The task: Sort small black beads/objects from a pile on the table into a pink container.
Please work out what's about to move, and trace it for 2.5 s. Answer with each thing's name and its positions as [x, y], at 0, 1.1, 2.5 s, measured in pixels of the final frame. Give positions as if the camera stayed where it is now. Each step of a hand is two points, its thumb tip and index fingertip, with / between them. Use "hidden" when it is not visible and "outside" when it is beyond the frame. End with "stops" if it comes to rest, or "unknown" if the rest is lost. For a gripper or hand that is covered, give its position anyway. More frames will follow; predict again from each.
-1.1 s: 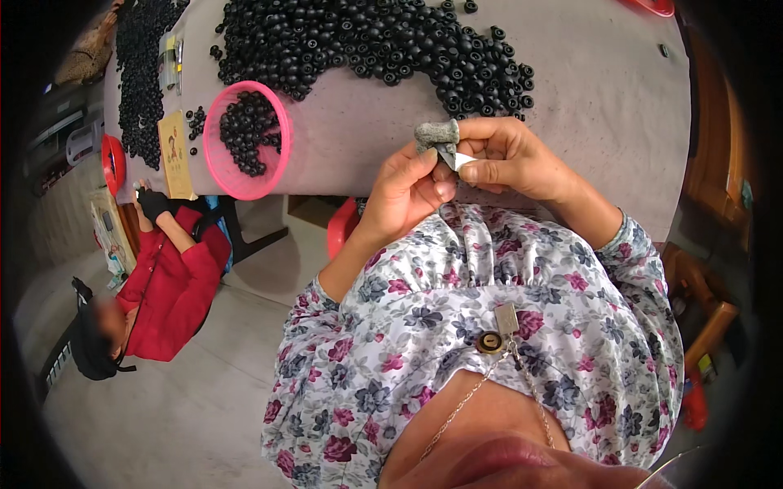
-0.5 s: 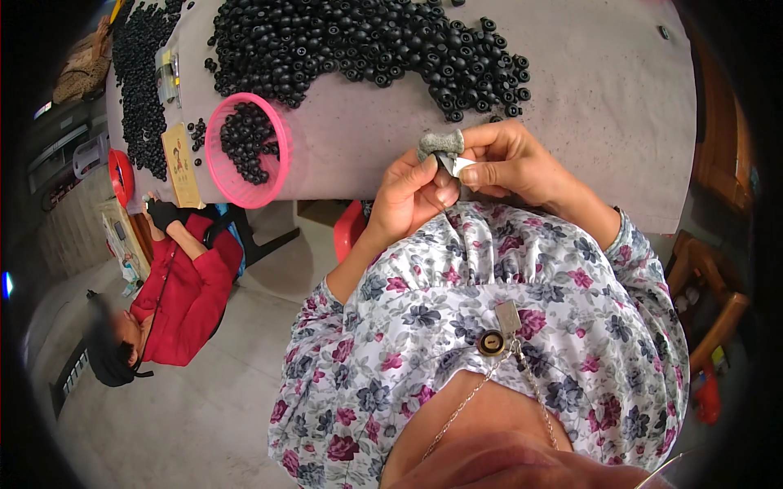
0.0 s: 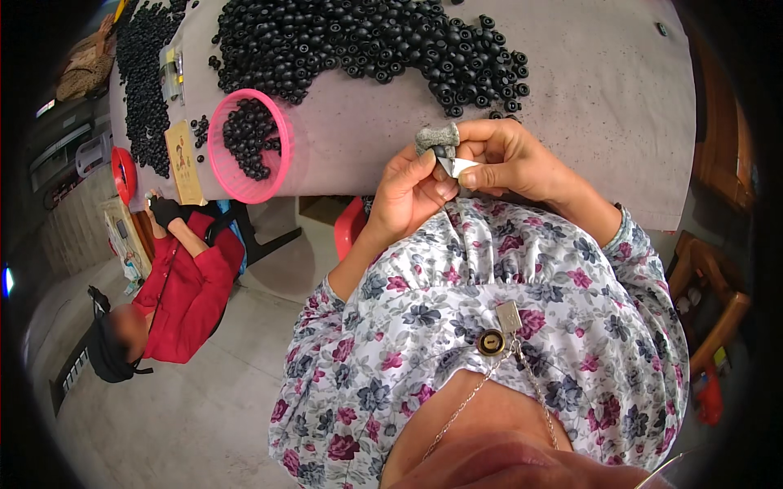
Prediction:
small trimming blade: [464, 166] [489, 119] [455, 140]
left hand: [421, 149]/[445, 149] [413, 118]/[411, 115] [413, 127]/[427, 129]
right hand: [461, 177]/[432, 149] [488, 125]/[473, 116] [451, 151]/[425, 113]

